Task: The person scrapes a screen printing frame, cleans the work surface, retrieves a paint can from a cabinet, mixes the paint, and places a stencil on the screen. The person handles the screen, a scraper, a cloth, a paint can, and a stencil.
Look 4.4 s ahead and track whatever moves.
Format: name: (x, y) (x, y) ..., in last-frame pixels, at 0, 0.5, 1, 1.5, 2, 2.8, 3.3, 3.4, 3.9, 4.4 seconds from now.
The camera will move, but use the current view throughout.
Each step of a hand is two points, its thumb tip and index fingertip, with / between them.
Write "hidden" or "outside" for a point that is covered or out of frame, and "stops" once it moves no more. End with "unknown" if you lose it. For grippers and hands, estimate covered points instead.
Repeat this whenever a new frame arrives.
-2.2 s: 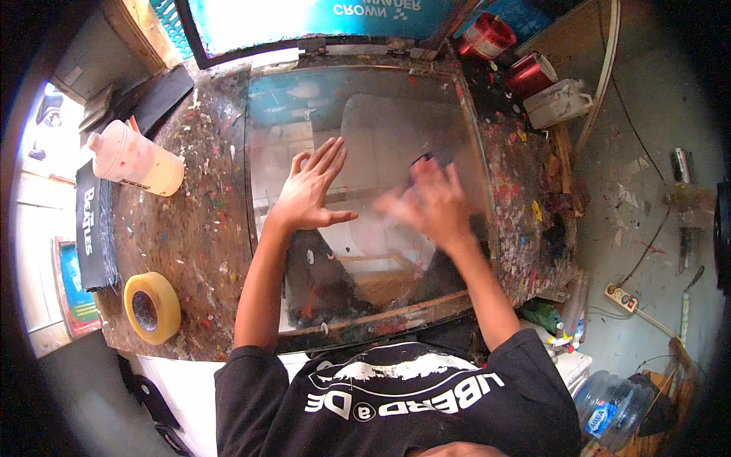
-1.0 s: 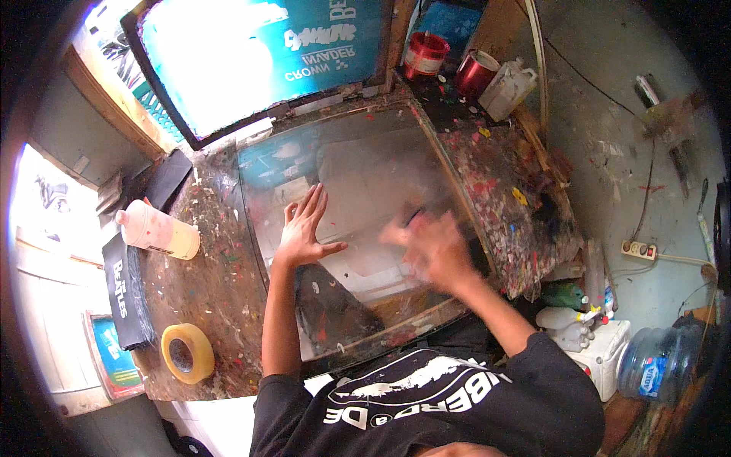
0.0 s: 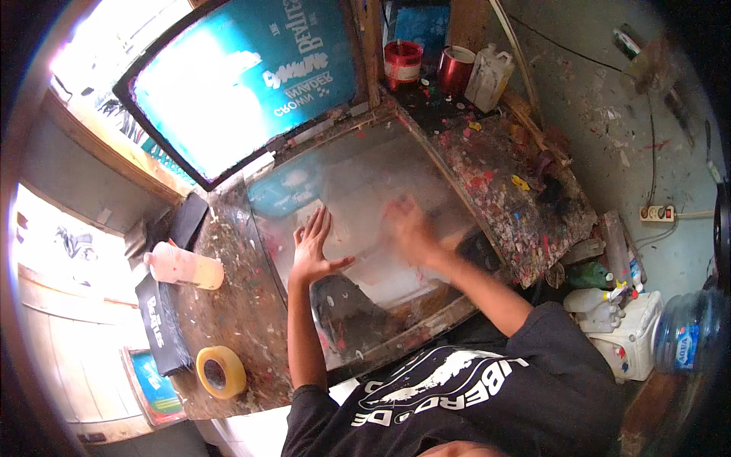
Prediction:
dark brick: hidden hidden hidden hidden (547, 440) (547, 440) (546, 440) (543, 441) outside outside
left hand: (352, 263)/(328, 211) (349, 260)/(327, 210) (340, 250)/(319, 207) (338, 251)/(312, 213) (337, 230)/(321, 204) (489, 443)/(494, 431) (546, 419)/(540, 412) (542, 421)/(535, 415) outside (523, 456)/(534, 452)
right hand: (384, 246)/(384, 212) (375, 252)/(370, 232) (505, 196)/(499, 189) (550, 234)/(562, 223) outside outside (536, 441)/(543, 432) (528, 443)/(542, 434) outside outside

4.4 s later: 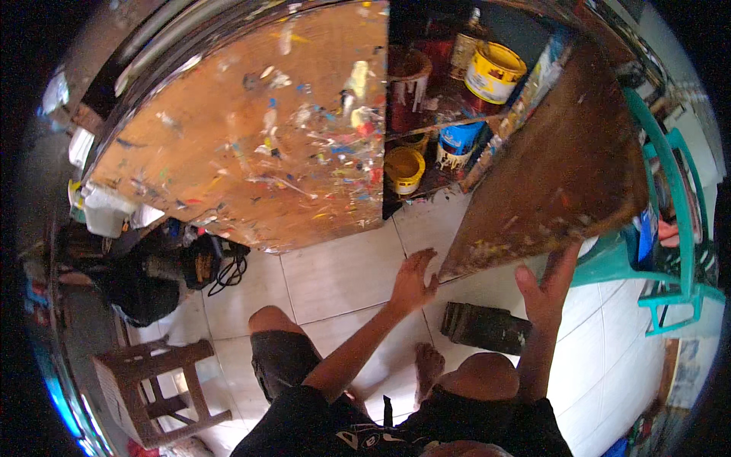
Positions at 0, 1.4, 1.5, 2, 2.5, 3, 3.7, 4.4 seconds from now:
right wooden cabinet door: (554, 171) (595, 179) (595, 179) (597, 182) (594, 181) (592, 177) (570, 215) (533, 205)
left wooden cabinet door: (257, 137) (257, 137) (257, 137) (257, 137) (257, 137) (257, 137) (244, 176) (190, 354)
bright blue paint can: (458, 141) (469, 171) (469, 181) (467, 184) (457, 188) (452, 223) stops
left hand: (435, 277)/(433, 251) (467, 192)/(439, 155) (464, 203)/(438, 163) (459, 209)/(439, 165) (457, 214)/(437, 172) (456, 246)/(439, 209) (370, 250)/(369, 243) (324, 355)/(320, 339)
right hand: (527, 260)/(566, 218) (581, 253)/(585, 243) (588, 257)/(586, 246) (596, 257)/(589, 243) (589, 255)/(587, 245) (588, 258)/(586, 247) (600, 273)/(614, 271) (537, 268)/(550, 245)

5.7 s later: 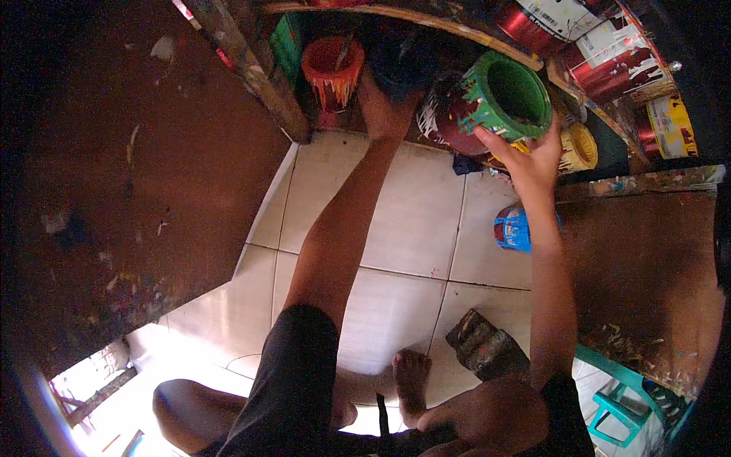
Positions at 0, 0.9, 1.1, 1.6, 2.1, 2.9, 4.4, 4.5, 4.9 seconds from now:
left wooden cabinet door: (143, 183) (143, 183) (143, 183) (143, 183) (143, 183) (143, 183) (143, 183) (143, 183) (164, 111)
bright blue paint can: (514, 228) (514, 228) (514, 228) (514, 228) (514, 228) (514, 228) (521, 219) (522, 218) (595, 331)
dark blue paint can: (401, 63) (381, 159) (394, 208) (402, 279) (359, 280) (353, 142) (426, 89) stops
green-rimmed red paint can: (493, 103) (510, 110) (514, 117) (532, 139) (540, 157) (505, 171) (501, 77) stops
left hand: (424, 92)/(370, 57) (397, 192)/(353, 141) (392, 243)/(361, 178) (382, 307)/(360, 214) (367, 308)/(321, 201) (383, 166)/(345, 104) (296, 454)/outside outside (382, 422)/(161, 419)
right hand: (475, 131)/(517, 92) (498, 135)/(528, 107) (508, 134)/(528, 108) (511, 160)/(545, 129) (525, 173)/(562, 142) (506, 191)/(542, 161) (503, 226)/(545, 199) (502, 226)/(540, 198) (573, 349)/(635, 313)

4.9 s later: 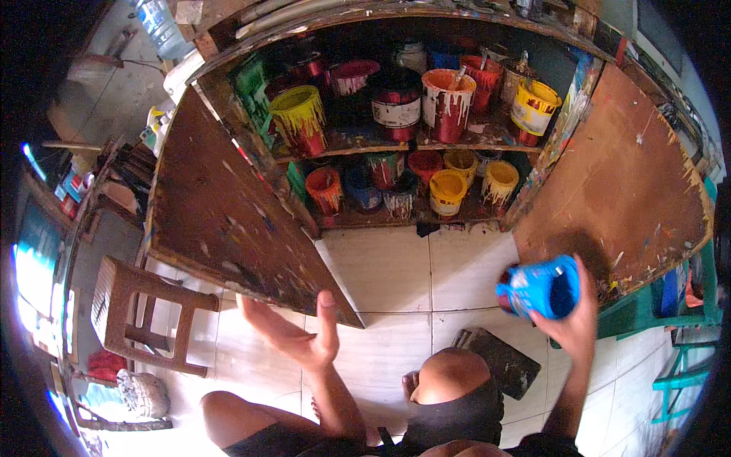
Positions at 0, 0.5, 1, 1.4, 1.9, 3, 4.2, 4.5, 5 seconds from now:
dark brick: (500, 361) (500, 361) (500, 361) (500, 361) (491, 367) (439, 299) (437, 281) (431, 317) (429, 325)
right wooden cabinet door: (611, 189) (611, 189) (611, 189) (611, 189) (611, 189) (615, 207) (587, 195) (591, 201) (583, 200)
left wooden cabinet door: (234, 217) (271, 184) (311, 142) (322, 129) (330, 166) stops
bright blue paint can: (539, 289) (569, 403) (549, 399) stops
left hand: (323, 291)/(241, 283) (382, 266)/(327, 249) (411, 240)/(355, 225) (425, 247)/(383, 222) (427, 273)/(396, 253) (395, 295)/(426, 289) (394, 263)/(400, 264) (379, 303)/(388, 304) (379, 328)/(398, 331)
right hand: (533, 315)/(575, 258) (557, 409)/(596, 394) (540, 403)/(575, 398) (537, 400)/(574, 395) (532, 385)/(515, 367) (562, 313)/(558, 316) (460, 300)/(453, 303) (477, 326)/(457, 327) (485, 306)/(474, 304)

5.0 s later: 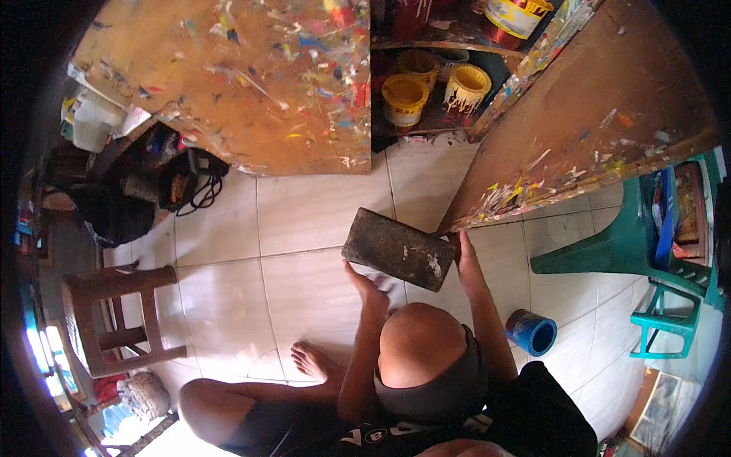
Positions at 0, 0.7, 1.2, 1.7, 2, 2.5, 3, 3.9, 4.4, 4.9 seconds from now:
dark brick: (399, 249) (392, 244) (392, 191) (374, 159) (373, 153) (291, 173) hidden hidden hidden hidden
right wooden cabinet door: (588, 120) (495, 89) (437, 74) (437, 74) (437, 74) (437, 74) hidden hidden hidden hidden
bright blue paint can: (531, 332) (531, 332) (531, 332) (531, 332) (527, 333) (252, 285) hidden hidden hidden hidden
left hand: (343, 261)/(365, 259) (335, 249)/(368, 218) (340, 223)/(363, 174) (334, 186)/(376, 161) (337, 166)/(374, 166) (362, 310)/(311, 224) unknown
right hand: (460, 228)/(446, 223) (444, 200)/(432, 195) (446, 148)/(433, 156) (536, 334)/(572, 330) (515, 342)/(550, 329) (354, 300)/(339, 190) unknown

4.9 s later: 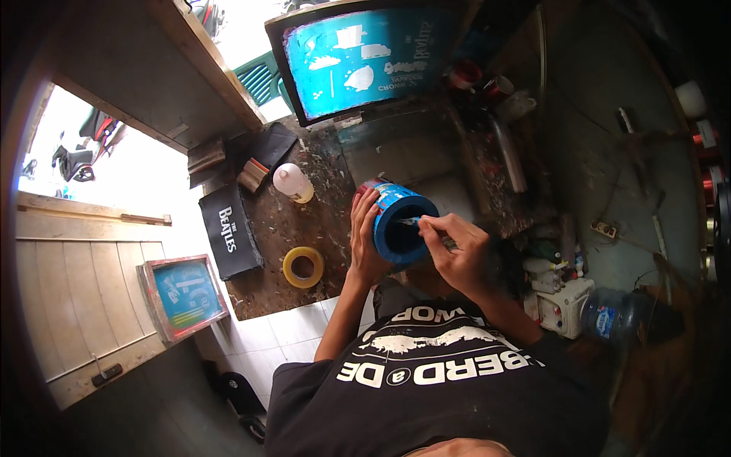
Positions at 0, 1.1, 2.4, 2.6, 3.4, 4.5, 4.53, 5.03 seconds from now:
bright blue paint can: (400, 223) (421, 201) (430, 209) (428, 212) hidden (424, 202) (423, 200) (420, 175)
white plastic jug: (515, 106) (533, 98) (485, 170) (485, 165) (473, 162) (486, 165) (488, 166) (478, 143)
paint stirring stick: (411, 222) (426, 193) hidden hidden hidden hidden hidden hidden
left hand: (413, 236)/(375, 204) (432, 209)/(398, 194) (447, 216)/(415, 202) (448, 216)/(409, 203) (442, 209)/(401, 194) (434, 207)/(401, 197) (434, 206)/(400, 195) (433, 184)/(396, 170)
right hand: (421, 228)/(425, 224) (538, 98)/(551, 93) (450, 217)/(443, 195) (446, 215)/(440, 200) (435, 213)/(427, 204) (446, 204)/(440, 182) (448, 202)/(442, 178) (476, 140)/(481, 117)

